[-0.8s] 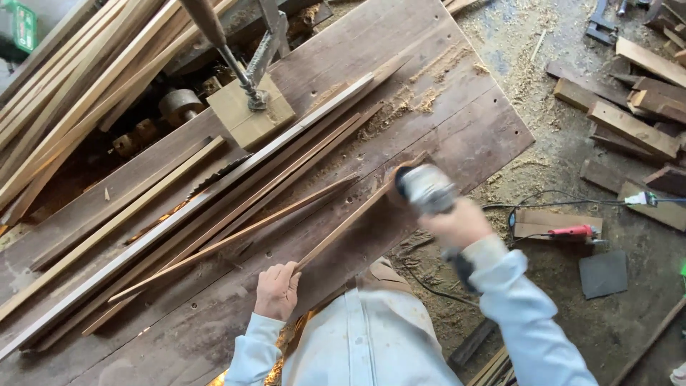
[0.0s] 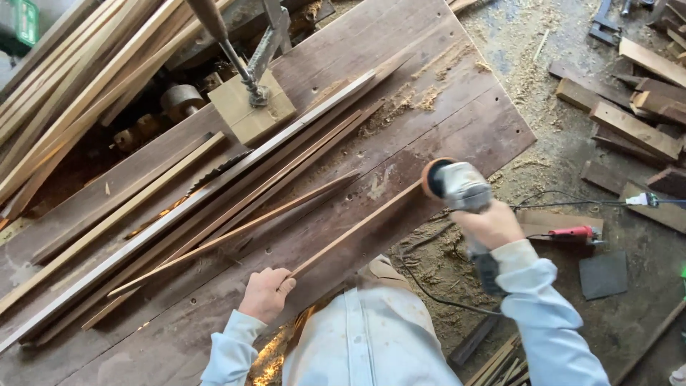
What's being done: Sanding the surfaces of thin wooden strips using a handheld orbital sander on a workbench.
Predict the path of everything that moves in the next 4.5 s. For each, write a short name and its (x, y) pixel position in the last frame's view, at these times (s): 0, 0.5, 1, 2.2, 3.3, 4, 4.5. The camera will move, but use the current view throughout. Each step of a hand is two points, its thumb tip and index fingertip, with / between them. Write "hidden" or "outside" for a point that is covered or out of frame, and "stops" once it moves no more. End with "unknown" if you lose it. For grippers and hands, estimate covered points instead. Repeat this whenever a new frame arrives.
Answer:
handheld sander with orange disc: (469, 206) (367, 270) (445, 220) (393, 246) (524, 273) (475, 276) (404, 289)
short thin wooden strip: (356, 227) (360, 225) (356, 226) (342, 229) (371, 181) (304, 253) (314, 263)
left hand: (293, 280)/(287, 286) (298, 277)/(279, 289) (299, 278)/(281, 292) (285, 262)/(272, 288) (380, 173)/(382, 160) (236, 293)/(237, 283) (252, 312)/(254, 295)
right hand: (454, 223)/(454, 222) (368, 290)/(378, 269) (429, 243)/(435, 239) (389, 269)/(397, 252) (507, 275)/(507, 276) (457, 287)/(462, 281) (388, 312)/(396, 301)

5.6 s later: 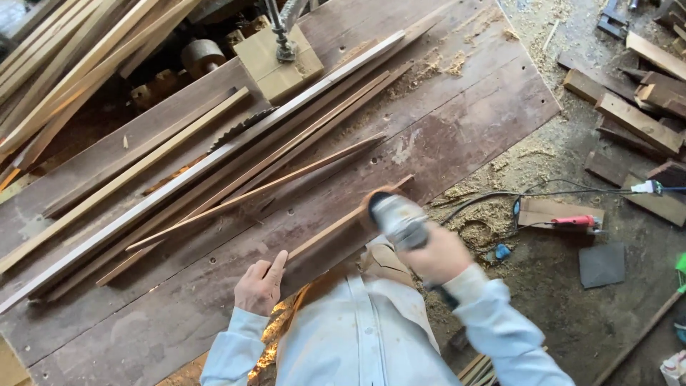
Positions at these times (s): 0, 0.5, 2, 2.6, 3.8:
handheld sander with orange disc: (407, 231) (375, 255) (396, 224) (479, 214) (451, 119)
short thin wooden strip: (343, 222) (341, 220) (338, 216) (253, 148) (238, 148)
left hand: (275, 267)/(282, 255) (286, 265)/(289, 253) (285, 257)/(288, 268) (212, 205)/(199, 187) (448, 196)/(419, 169)
right hand: (391, 251)/(401, 248) (369, 272)/(379, 256) (381, 253)/(397, 238) (476, 221)/(464, 211) (426, 129)/(442, 119)

